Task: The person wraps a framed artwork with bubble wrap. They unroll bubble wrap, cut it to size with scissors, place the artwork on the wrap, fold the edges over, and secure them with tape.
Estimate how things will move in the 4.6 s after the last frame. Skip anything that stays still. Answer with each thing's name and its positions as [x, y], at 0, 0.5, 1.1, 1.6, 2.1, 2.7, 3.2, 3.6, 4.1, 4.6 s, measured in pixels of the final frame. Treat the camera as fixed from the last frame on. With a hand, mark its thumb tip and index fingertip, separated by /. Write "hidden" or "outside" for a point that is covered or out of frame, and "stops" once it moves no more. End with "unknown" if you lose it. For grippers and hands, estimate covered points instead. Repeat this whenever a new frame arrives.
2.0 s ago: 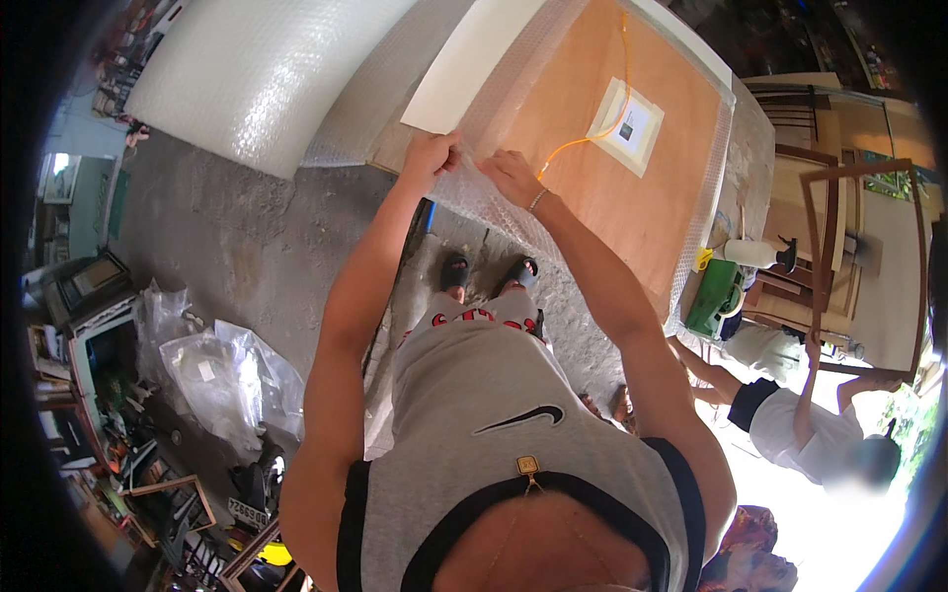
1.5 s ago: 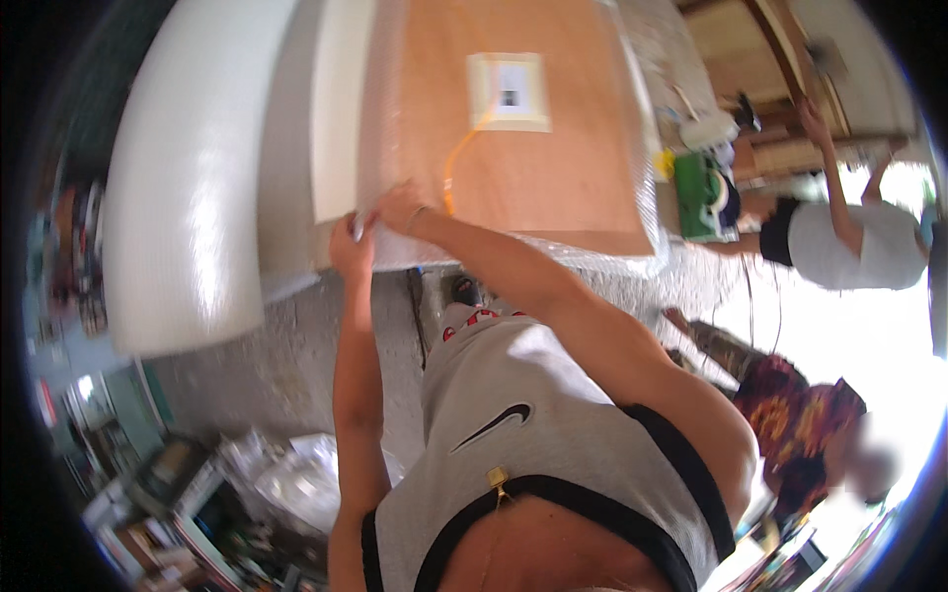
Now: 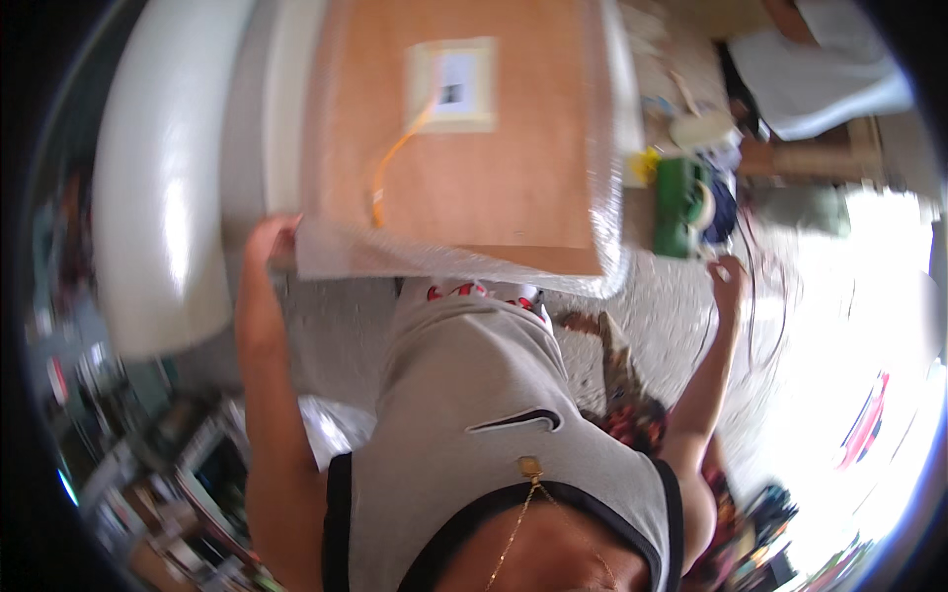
clear bubble wrap sheet: [452, 263] [382, 248] [369, 244] [397, 254] [448, 254] [458, 254] [458, 254] [401, 265] [403, 257] [473, 246]
strip of masking tape: [711, 263] [310, 216] [314, 215] hidden hidden hidden hidden hidden hidden hidden
strip of masking tape: hidden hidden hidden hidden hidden [683, 258] [720, 252] [333, 255] [341, 249] hidden
left hand: [298, 215]/[297, 228] [315, 211]/[319, 212] [313, 218]/[318, 214] [325, 213]/[320, 221] [298, 240]/[299, 238] [304, 261]/[297, 256] [308, 266]/[310, 263] [315, 268]/[318, 260] [338, 254]/[340, 254] [330, 251]/[346, 246]
right hand: [709, 266]/[715, 262] [321, 221]/[320, 215] [322, 213]/[323, 208] [308, 223]/[293, 189] [663, 212]/[690, 217] [691, 265]/[685, 266] [719, 252]/[723, 253] [341, 259]/[342, 250] [345, 251]/[342, 246] [327, 258]/[309, 237]

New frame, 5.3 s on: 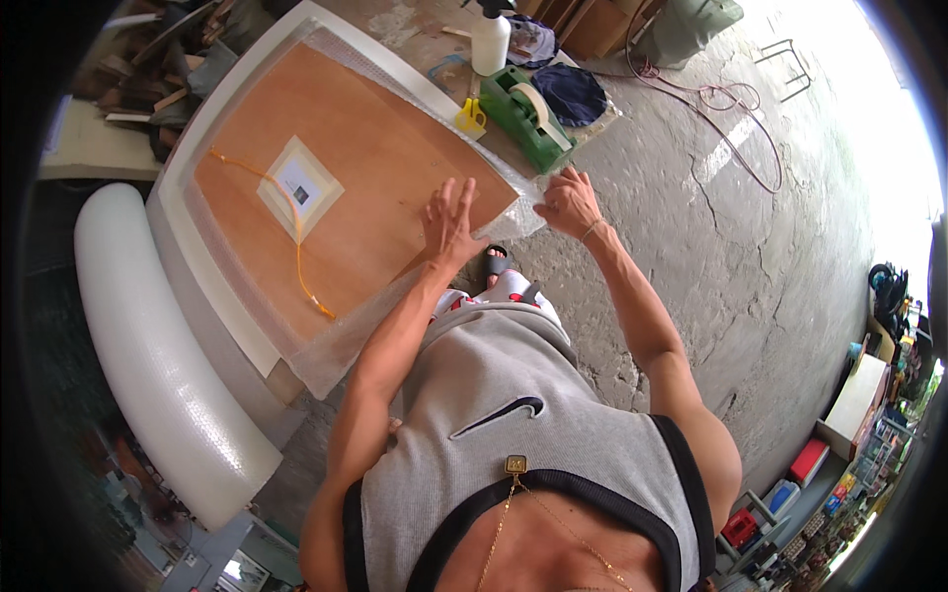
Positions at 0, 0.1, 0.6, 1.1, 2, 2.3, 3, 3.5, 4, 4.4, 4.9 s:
clear bubble wrap sheet: [393, 296] [395, 296] [382, 305] [477, 251] [385, 289] [439, 249] [390, 298] [380, 299] [382, 293] [359, 300] [347, 328]
strip of masking tape: hidden hidden hidden hidden hidden hidden hidden [567, 148] [528, 186] [489, 186] [481, 239]
left hand: [488, 239]/[474, 181] [486, 237]/[474, 184] [484, 232]/[487, 207] [500, 204]/[487, 202] [484, 208]/[484, 196] [458, 174]/[457, 166] [474, 198]/[462, 198] [473, 197]/[461, 197] [475, 194]/[462, 195] [473, 190]/[464, 190] [468, 255]/[455, 249]
right hand: [542, 212]/[549, 207] [538, 226]/[539, 219] [527, 247]/[534, 232] [533, 246]/[542, 240] [524, 206]/[514, 196] [492, 160]/[492, 154] [490, 191]/[487, 188] [572, 153]/[566, 157] [530, 195]/[522, 193] [482, 194]/[486, 192] [479, 247]/[478, 245]

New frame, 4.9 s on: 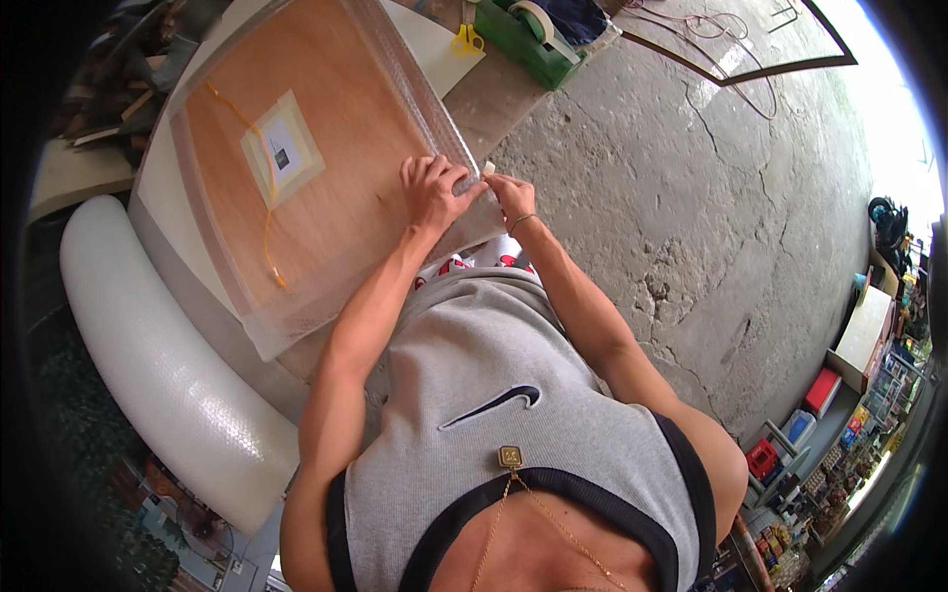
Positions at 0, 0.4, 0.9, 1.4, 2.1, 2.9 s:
clear bubble wrap sheet: [355, 284] [358, 282] [371, 265] [371, 271] [358, 278] [357, 279]
strip of masking tape: hidden hidden [556, 61] [578, 72] [500, 201] hidden
left hand: [479, 185]/[464, 180] [482, 180]/[468, 179] [475, 182]/[462, 184] [474, 183]/[460, 185] [480, 178]/[464, 181] [486, 207]/[464, 176]
right hand: [487, 178]/[485, 177] [476, 179]/[467, 189] [564, 56]/[576, 48] [574, 84]/[577, 80] [493, 208]/[489, 203] [472, 207]/[469, 202]

